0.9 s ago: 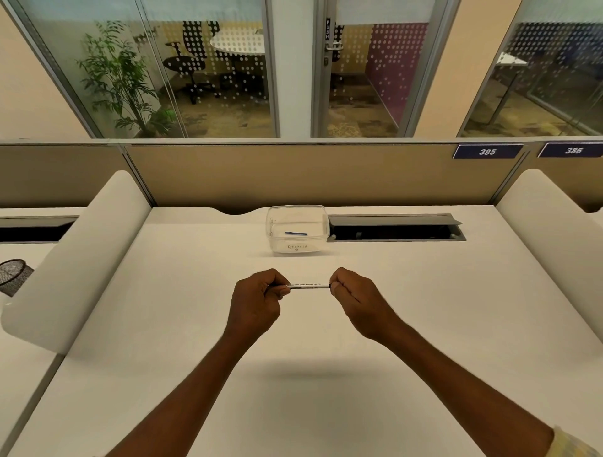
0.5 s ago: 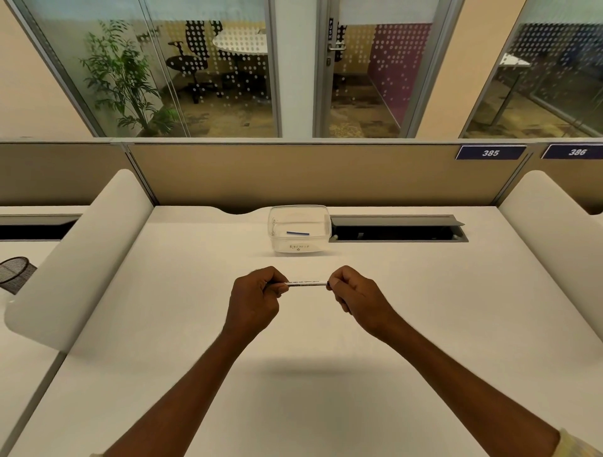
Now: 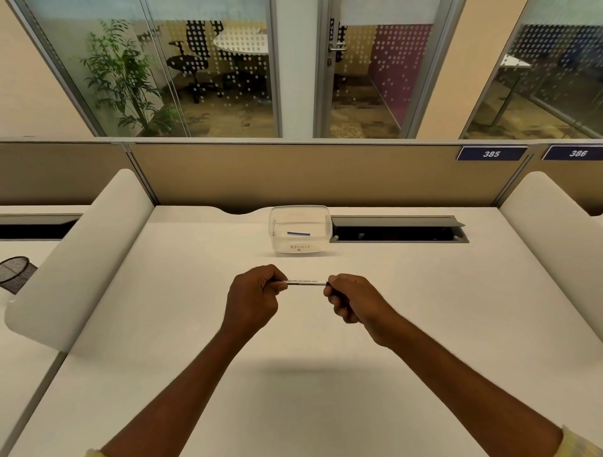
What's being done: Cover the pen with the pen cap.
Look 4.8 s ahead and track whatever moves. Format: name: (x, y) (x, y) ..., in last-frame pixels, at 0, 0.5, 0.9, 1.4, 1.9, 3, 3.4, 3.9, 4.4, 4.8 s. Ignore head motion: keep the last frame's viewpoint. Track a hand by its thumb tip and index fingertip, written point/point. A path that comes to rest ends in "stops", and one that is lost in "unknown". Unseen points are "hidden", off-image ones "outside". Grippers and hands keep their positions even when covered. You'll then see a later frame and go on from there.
left hand: (274, 285)/(281, 288) (268, 283)/(279, 286) (265, 281)/(275, 283) (268, 280)/(275, 283) (267, 282)/(277, 283) (267, 278)/(276, 282) (265, 271)/(273, 273) (270, 277)/(278, 280) (267, 274)/(275, 275) (272, 279)/(281, 282)
right hand: (333, 282)/(329, 297) (333, 282)/(337, 294) (326, 280)/(324, 289) (329, 277)/(331, 290) (330, 279)/(329, 285) (330, 281)/(332, 287) (327, 274)/(327, 288) (337, 273)/(336, 279) (329, 275)/(328, 281) (335, 276)/(337, 281)

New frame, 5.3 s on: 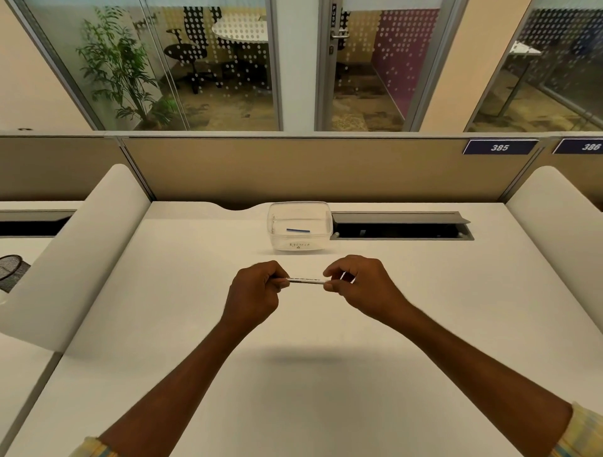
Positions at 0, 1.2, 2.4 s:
white and black pen: (308, 281) (316, 267) (314, 278)
left hand: (276, 283)/(282, 287) (287, 267)/(291, 265) (289, 281)/(290, 274)
right hand: (328, 286)/(327, 281) (342, 269)/(339, 267) (340, 280)/(338, 277)

